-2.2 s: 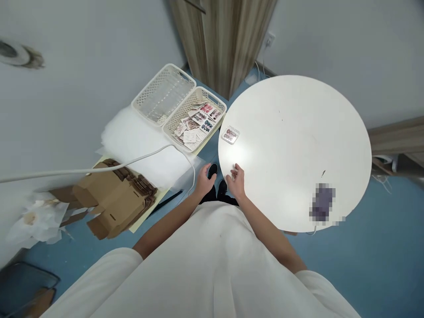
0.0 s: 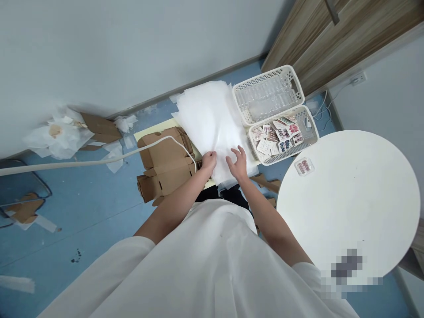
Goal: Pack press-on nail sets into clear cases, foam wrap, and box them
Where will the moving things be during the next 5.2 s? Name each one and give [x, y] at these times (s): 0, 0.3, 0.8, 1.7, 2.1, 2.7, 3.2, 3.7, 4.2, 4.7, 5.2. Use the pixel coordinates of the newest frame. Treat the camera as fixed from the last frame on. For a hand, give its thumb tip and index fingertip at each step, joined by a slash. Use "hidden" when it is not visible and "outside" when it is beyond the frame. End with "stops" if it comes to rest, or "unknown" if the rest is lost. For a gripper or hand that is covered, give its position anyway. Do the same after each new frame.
white foam wrap sheet: [214, 128] [212, 129] [213, 129] [281, 190] [286, 194] [286, 195] [282, 195] [281, 194] [281, 196] [278, 193] [278, 193]
left hand: [215, 152]/[217, 156] [218, 158]/[220, 157] [226, 163]/[220, 152] [285, 201]/[281, 181] [294, 205]/[300, 198] [295, 209]/[302, 202] [293, 214]/[299, 210] [295, 213]/[301, 209] [297, 213]/[303, 209] [295, 182]/[302, 168] [286, 167]/[293, 158]
right hand: [226, 158]/[229, 150] [229, 150]/[232, 142] [232, 151]/[226, 141] [318, 216]/[323, 208] [306, 228]/[320, 224] [304, 231]/[315, 227] [299, 231]/[303, 225] [301, 232]/[307, 225] [303, 232]/[308, 225] [304, 209]/[307, 201] unknown

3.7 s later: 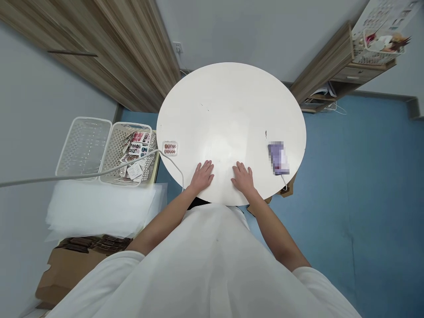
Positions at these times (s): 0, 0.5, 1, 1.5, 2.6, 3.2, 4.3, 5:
clear case of press-on nails: [170, 148] [170, 148] [170, 148] [172, 149] [229, 164] [227, 170] [223, 176] [224, 179]
left hand: [212, 175]/[215, 166] [213, 173]/[216, 164] [180, 163]/[171, 150] [169, 160]/[168, 148] [218, 173]/[223, 162] [216, 179]/[221, 169] [218, 186]/[224, 173] [217, 182]/[223, 177]
right hand: [235, 178]/[233, 169] [236, 177]/[234, 167] [205, 169]/[205, 160] unknown

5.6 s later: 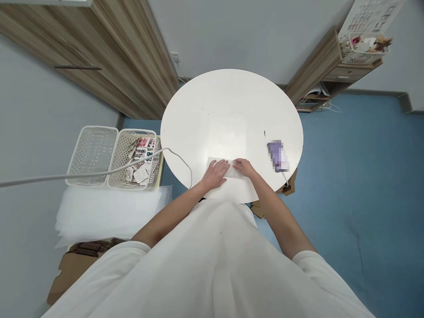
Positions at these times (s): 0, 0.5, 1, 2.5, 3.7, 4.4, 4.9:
left hand: [225, 179]/[231, 165] [224, 179]/[226, 164] [223, 183]/[225, 167] [218, 169]/[216, 157] [217, 166]/[215, 170] [211, 165]/[209, 161] [226, 170]/[228, 162]
right hand: [234, 166]/[232, 165] [240, 164]/[238, 161] [229, 182]/[226, 168] [231, 170]/[232, 161] [237, 167]/[236, 168] [240, 162]/[241, 162] [237, 166]/[244, 158]

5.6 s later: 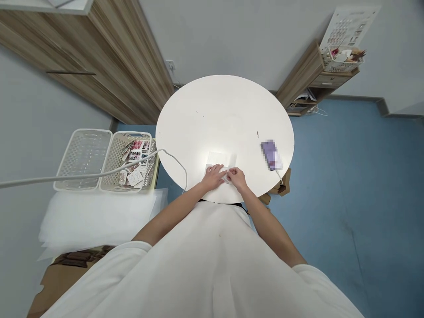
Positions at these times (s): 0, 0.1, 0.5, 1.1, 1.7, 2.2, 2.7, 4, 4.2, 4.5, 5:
white foam wrap sheet: [223, 165] [222, 166] [221, 169] [213, 172] [215, 173] [219, 170] [219, 170] [218, 172] [217, 178] [217, 177] [218, 172]
left hand: [222, 180]/[227, 172] [222, 181]/[227, 171] [220, 189]/[226, 180] [208, 183]/[199, 174] [210, 179]/[210, 176] [219, 183]/[223, 180] [219, 191]/[222, 177] [219, 185]/[219, 174] [218, 187]/[218, 181] [216, 176]/[216, 177] [213, 176]/[214, 170]
right hand: [230, 174]/[230, 171] [229, 175]/[228, 171] [232, 178]/[231, 168] [222, 184]/[224, 170] [221, 185]/[221, 172] [220, 184]/[221, 172] [222, 182]/[224, 170] [221, 189]/[219, 180] [219, 195]/[219, 185] [222, 179]/[222, 181] [222, 179]/[227, 168]

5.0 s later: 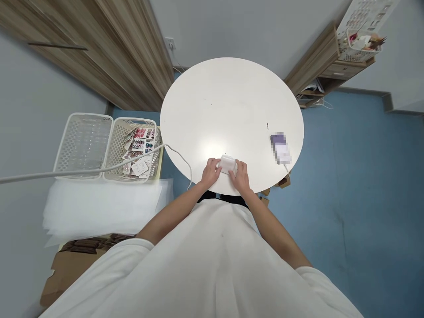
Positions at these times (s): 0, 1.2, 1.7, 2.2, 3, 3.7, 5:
white foam wrap sheet: [227, 164] [227, 164] [205, 153] [177, 134] [174, 131] stops
flat brown cardboard box blank: [72, 269] [72, 269] [72, 269] [72, 269] [72, 269] [72, 269] [72, 310]
left hand: [220, 168]/[221, 162] [219, 169]/[216, 165] [200, 161]/[199, 157] [176, 148]/[173, 140] [179, 148]/[167, 136] [193, 182]/[185, 173] [137, 276]/[128, 275]
right hand: [230, 171]/[235, 161] [232, 174]/[231, 165] [210, 164]/[211, 155] [180, 146]/[185, 137] [177, 146]/[186, 133] [198, 178]/[199, 163] [134, 259]/[127, 248]

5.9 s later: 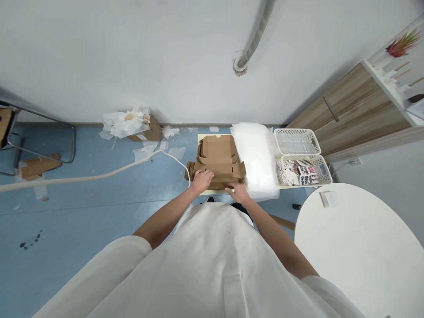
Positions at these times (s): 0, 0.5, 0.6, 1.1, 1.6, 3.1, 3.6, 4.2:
flat brown cardboard box blank: [219, 162] [225, 159] [225, 160] [227, 171] [263, 182] [319, 259] [330, 265] [322, 259]
left hand: [212, 176]/[213, 178] [218, 180]/[221, 181] [216, 179]/[218, 178] [212, 181]/[210, 171] [249, 187]/[247, 176] [308, 237]/[310, 236] [318, 249]/[327, 239] [312, 254]/[316, 261]
right hand: [227, 189]/[227, 185] [245, 168]/[248, 161] [247, 170]/[248, 162] [257, 186]/[257, 173] [301, 217]/[301, 204] [331, 299]/[336, 302] [346, 311]/outside [359, 287]/[352, 285]

